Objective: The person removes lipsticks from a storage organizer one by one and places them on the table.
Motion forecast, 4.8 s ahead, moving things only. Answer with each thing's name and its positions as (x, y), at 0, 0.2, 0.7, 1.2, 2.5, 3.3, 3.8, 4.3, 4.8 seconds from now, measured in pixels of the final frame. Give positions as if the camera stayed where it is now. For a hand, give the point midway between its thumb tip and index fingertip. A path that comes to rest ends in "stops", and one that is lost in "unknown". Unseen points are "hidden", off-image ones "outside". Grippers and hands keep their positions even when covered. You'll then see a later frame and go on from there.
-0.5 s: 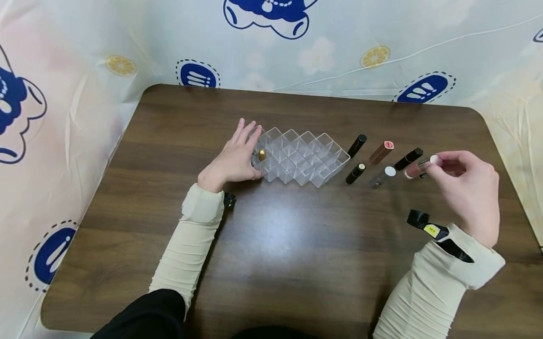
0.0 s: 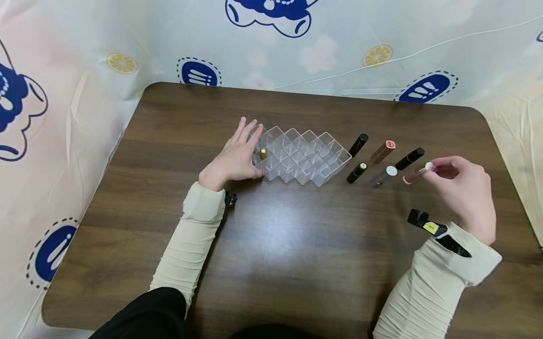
pink lip gloss tube with white top: (417, 173) (416, 176) (413, 179) stops
right hand: (420, 168) (419, 169) (413, 174) (411, 176) (410, 177) (428, 159) (369, 143) (304, 155) (265, 156)

